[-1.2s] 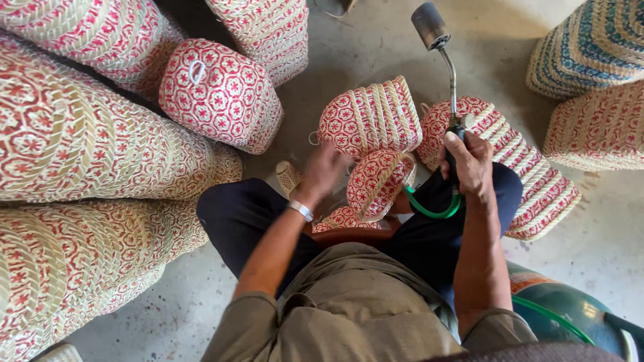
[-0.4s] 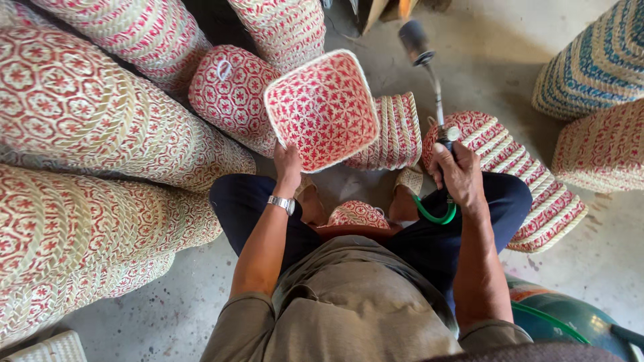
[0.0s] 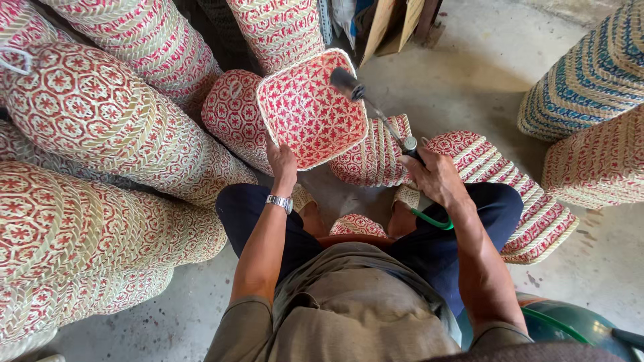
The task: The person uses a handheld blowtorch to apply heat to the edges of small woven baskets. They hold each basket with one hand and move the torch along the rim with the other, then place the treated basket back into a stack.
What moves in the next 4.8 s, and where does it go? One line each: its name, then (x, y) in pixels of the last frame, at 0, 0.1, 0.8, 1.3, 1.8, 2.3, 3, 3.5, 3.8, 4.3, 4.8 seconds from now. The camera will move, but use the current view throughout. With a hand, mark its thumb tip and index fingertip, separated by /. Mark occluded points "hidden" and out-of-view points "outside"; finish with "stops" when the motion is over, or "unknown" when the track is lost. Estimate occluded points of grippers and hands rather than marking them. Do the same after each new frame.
red and cream square woven basket: (313, 110) (309, 108) (285, 79) (318, 100) (333, 109) (301, 114) (307, 112) (293, 129) (288, 135) (272, 126) (299, 113)
handheld blowtorch with green hose: (396, 136) (410, 129) (404, 150) (388, 145) (378, 145) (403, 152) (415, 150) (426, 151) (435, 153) (436, 153) (401, 152)
left hand: (286, 141)/(274, 122) (280, 138)/(267, 115) (261, 121)/(235, 104) (286, 135)/(267, 110) (292, 134)/(278, 107) (260, 128)/(241, 98) (260, 125)/(252, 99) (237, 118)/(246, 87) (226, 126)/(234, 92) (235, 136)/(238, 128) (294, 152)/(290, 142)
right hand: (406, 158)/(416, 164) (413, 158)/(422, 169) (410, 182)/(422, 191) (395, 172)/(408, 179) (381, 174)/(396, 179) (413, 177)/(423, 192) (421, 176)/(431, 187) (438, 173)/(445, 193) (446, 175)/(455, 196) (449, 176)/(453, 195) (411, 177)/(423, 181)

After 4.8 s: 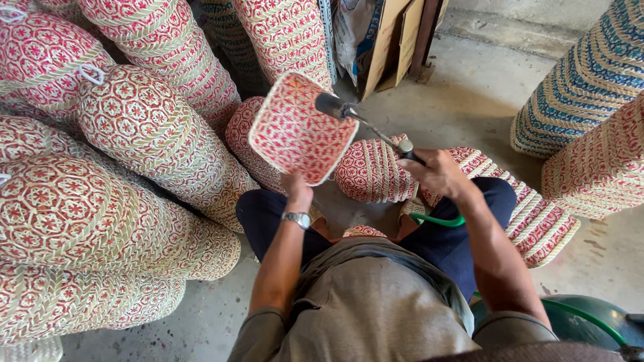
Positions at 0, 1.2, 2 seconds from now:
red and cream square woven basket: (303, 128) (343, 152) (317, 137)
handheld blowtorch with green hose: (392, 144) (389, 129) (351, 166)
left hand: (299, 163)/(295, 155) (312, 179)/(313, 168) (301, 172)/(298, 165)
right hand: (403, 164)/(415, 169) (397, 153)/(406, 159) (367, 182)/(374, 180)

